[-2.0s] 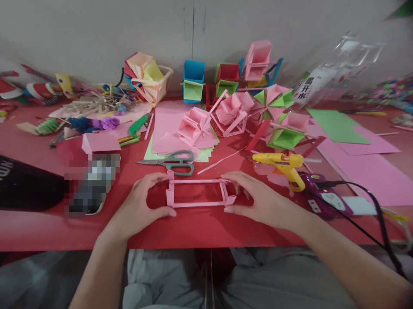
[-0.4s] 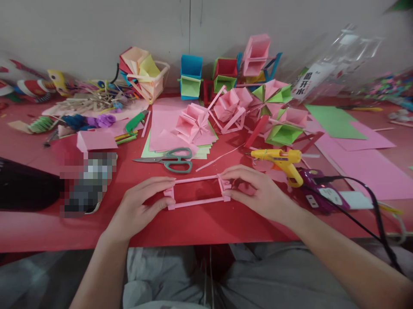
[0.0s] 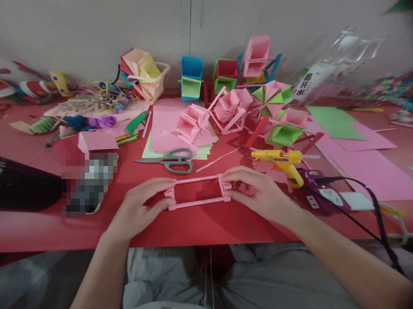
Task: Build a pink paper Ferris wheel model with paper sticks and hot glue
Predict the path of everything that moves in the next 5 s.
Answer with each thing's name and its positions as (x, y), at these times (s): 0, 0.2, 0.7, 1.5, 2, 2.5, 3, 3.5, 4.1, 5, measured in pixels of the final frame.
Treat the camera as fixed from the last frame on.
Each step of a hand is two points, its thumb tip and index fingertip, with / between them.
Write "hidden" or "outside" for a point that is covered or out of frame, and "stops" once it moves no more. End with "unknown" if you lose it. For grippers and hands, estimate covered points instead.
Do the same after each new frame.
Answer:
pink folded paper wheel: (193, 124) (193, 124) (193, 124) (199, 123) (203, 178) (200, 190) (198, 194) stops
left hand: (171, 199)/(175, 186) (171, 197)/(174, 185) (172, 197)/(175, 183) (178, 208)/(173, 173) (179, 206)/(170, 169) (176, 200)/(173, 187) (179, 200)/(172, 187) (178, 199)/(172, 188) (176, 203)/(173, 184) (176, 203)/(176, 188)
right hand: (227, 190)/(224, 185) (226, 191)/(224, 186) (228, 167)/(223, 163) (206, 128)/(213, 128) (218, 169)/(224, 171) (213, 185)/(219, 184) (211, 189)/(218, 188) stops

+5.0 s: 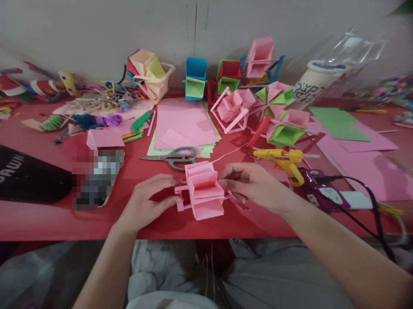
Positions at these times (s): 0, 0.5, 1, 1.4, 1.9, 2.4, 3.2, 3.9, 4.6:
pink folded paper wheel: (205, 190) (205, 191) (205, 190) (205, 189) (205, 189) (206, 189) (227, 167) (245, 156) (244, 150)
pink rolled paper axle stick: (151, 124) (151, 124) (151, 124) (151, 124) (151, 124) (151, 124) (152, 122) (137, 133) (173, 123)
left hand: (181, 198)/(182, 184) (180, 194)/(182, 185) (179, 191)/(182, 185) (179, 196)/(181, 181) (180, 195)/(183, 186) (180, 198)/(180, 187) (146, 136)/(148, 132) (131, 138)/(133, 133) (140, 116)/(133, 110)
right hand: (217, 182)/(223, 186) (217, 184)/(222, 184) (217, 183)/(223, 184) (217, 179)/(222, 183) (218, 180)/(222, 184) (219, 181)/(222, 183) (241, 166)/(242, 163) (256, 165)/(255, 155) (254, 164)/(254, 150)

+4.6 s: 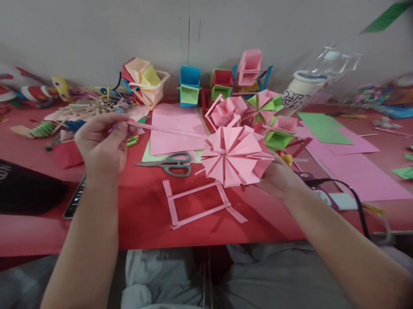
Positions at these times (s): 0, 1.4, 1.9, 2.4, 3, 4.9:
pink folded paper wheel: (236, 155) hidden (241, 141) (249, 135) (250, 139) hidden
pink rolled paper axle stick: (166, 130) (172, 133) (181, 135) (195, 131) (200, 131) (217, 151)
left hand: (134, 124)/(127, 118) (132, 123)/(132, 117) (154, 138)/(158, 135) (179, 146)/(189, 138) (196, 135)/(201, 133) (209, 165)/(225, 161)

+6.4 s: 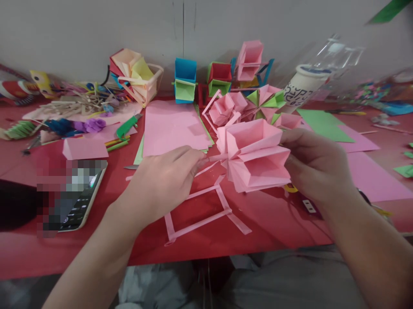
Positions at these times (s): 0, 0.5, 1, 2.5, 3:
left hand: (197, 162)/(201, 165) (202, 159)/(207, 160) (203, 159)/(210, 160) (207, 159)/(211, 162) (207, 161)/(211, 161)
right hand: (270, 151)/(268, 149) (274, 140)/(283, 134) (275, 137)/(283, 135) (273, 133)/(277, 134) (276, 133)/(281, 132)

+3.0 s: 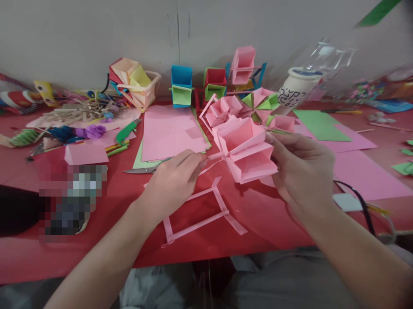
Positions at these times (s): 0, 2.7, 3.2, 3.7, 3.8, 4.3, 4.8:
pink folded paper wheel: (244, 150) (212, 130) (210, 133) (199, 146) stops
pink rolled paper axle stick: (197, 161) (160, 158) (117, 121) (154, 129) (166, 132) (180, 150) (199, 165)
left hand: (201, 164)/(205, 164) (168, 127)/(179, 130) (127, 110)/(133, 112) unknown
right hand: (264, 136)/(269, 135) (234, 131)/(235, 133) (228, 139)/(228, 140) (216, 148)/(218, 149) (214, 150)/(215, 151) (223, 151)/(221, 145) (212, 161)/(208, 155)

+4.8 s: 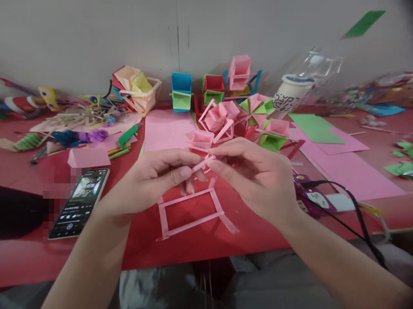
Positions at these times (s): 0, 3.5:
pink folded paper wheel: (200, 146) (165, 145)
pink rolled paper axle stick: (199, 167) (186, 151)
left hand: (196, 171)/(209, 168) (150, 149)/(153, 139)
right hand: (211, 163)/(207, 157) (194, 154)/(188, 151)

